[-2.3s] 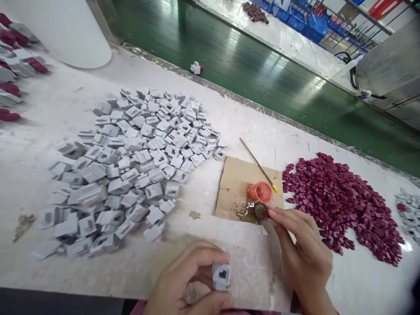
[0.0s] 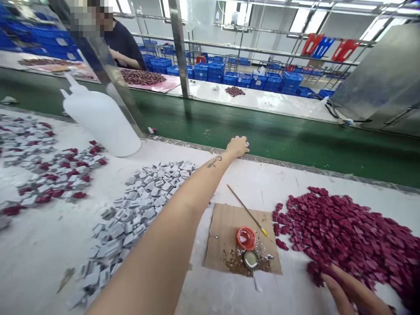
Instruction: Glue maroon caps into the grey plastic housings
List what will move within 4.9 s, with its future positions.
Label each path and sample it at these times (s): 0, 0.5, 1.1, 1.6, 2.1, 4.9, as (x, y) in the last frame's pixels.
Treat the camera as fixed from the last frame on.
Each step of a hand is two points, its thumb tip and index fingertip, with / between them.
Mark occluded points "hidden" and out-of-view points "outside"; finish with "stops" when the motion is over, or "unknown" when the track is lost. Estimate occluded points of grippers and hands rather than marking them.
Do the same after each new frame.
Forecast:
grey plastic housing: (247, 144) (149, 132) stops
grey plastic housing: hidden hidden (203, 309) outside outside (219, 150)
maroon cap: (316, 271) (295, 278) (260, 290) (247, 260) (244, 257) (224, 151)
left hand: (255, 144)/(250, 141) (138, 295)/(152, 293) outside/(215, 298) outside/(217, 307) outside/(211, 309) (159, 270)/(160, 264)

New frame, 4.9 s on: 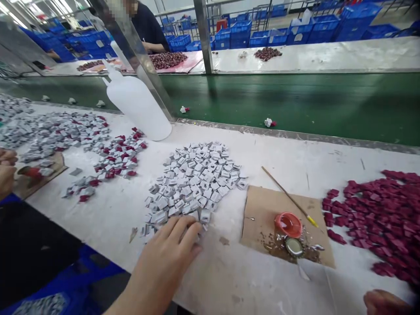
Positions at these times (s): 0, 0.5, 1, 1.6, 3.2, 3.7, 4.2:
grey plastic housing: hidden (210, 277) (230, 288) (254, 300) (273, 144) (278, 122) (278, 122)
maroon cap: hidden (341, 286) (296, 251) (299, 260) (284, 140) (284, 123) (284, 123)
left hand: (200, 241)/(200, 236) (213, 286)/(221, 263) unknown

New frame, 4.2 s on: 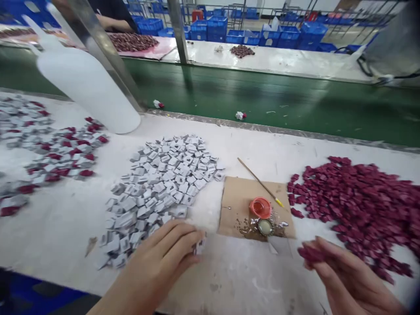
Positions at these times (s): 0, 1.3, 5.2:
grey plastic housing: (199, 245) (237, 276) (213, 114)
maroon cap: (311, 255) (263, 263) (217, 116)
left hand: (195, 248)/(205, 239) (242, 284)/(243, 272) (224, 283)/(227, 266)
right hand: (317, 267)/(318, 247) (273, 266)/(266, 261) (279, 237)/(272, 231)

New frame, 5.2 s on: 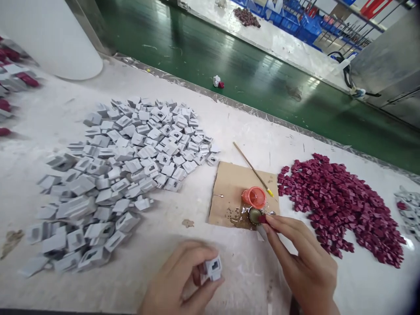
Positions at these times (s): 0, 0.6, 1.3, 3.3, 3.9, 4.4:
grey plastic housing: (213, 268) (217, 264) (215, 265) (237, 90) stops
maroon cap: (264, 219) (258, 250) (224, 261) (242, 91) stops
grey plastic housing: hidden hidden hidden (190, 179) (218, 293) (223, 271)
maroon cap: hidden hidden hidden (318, 247) (268, 225) (259, 225)
left hand: (211, 275)/(217, 259) (216, 266)/(220, 259) (216, 264)/(220, 261) (173, 197)/(185, 198) (221, 296)/(227, 279) (224, 275)/(231, 263)
right hand: (270, 227)/(267, 222) (263, 254)/(260, 250) (229, 267)/(226, 269) (304, 251)/(302, 236) (275, 231)/(265, 225) (273, 235)/(265, 231)

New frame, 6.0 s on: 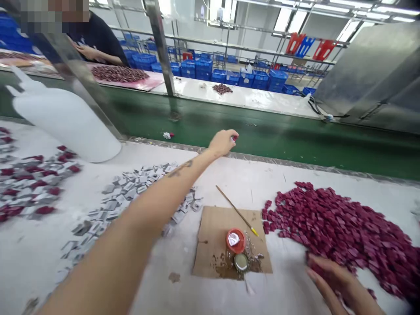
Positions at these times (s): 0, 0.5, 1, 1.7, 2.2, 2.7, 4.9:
grey plastic housing: (232, 139) (217, 146) stops
maroon cap: (236, 137) (221, 148) stops
grey plastic housing: hidden hidden (182, 296) outside outside outside (205, 155)
maroon cap: hidden hidden (272, 304) (228, 265) (218, 285) outside (208, 155)
left hand: (239, 144)/(238, 138) (177, 225)/(175, 226) (179, 297)/(195, 271) outside outside/(210, 311) outside (169, 299)/(192, 282)

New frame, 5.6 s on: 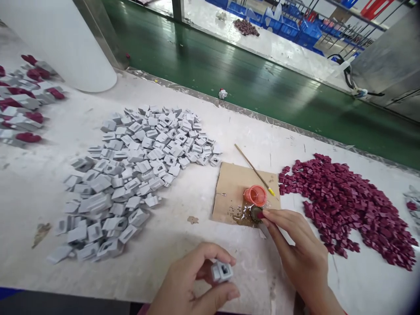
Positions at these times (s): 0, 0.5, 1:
grey plastic housing: (222, 272) (230, 264) (225, 253)
maroon cap: (261, 214) (270, 215) (266, 214)
left hand: (228, 287)/(233, 265) (232, 271)/(235, 256) (229, 256)/(229, 249)
right hand: (267, 221)/(263, 216) (274, 223)/(274, 212) (272, 224)/(268, 213)

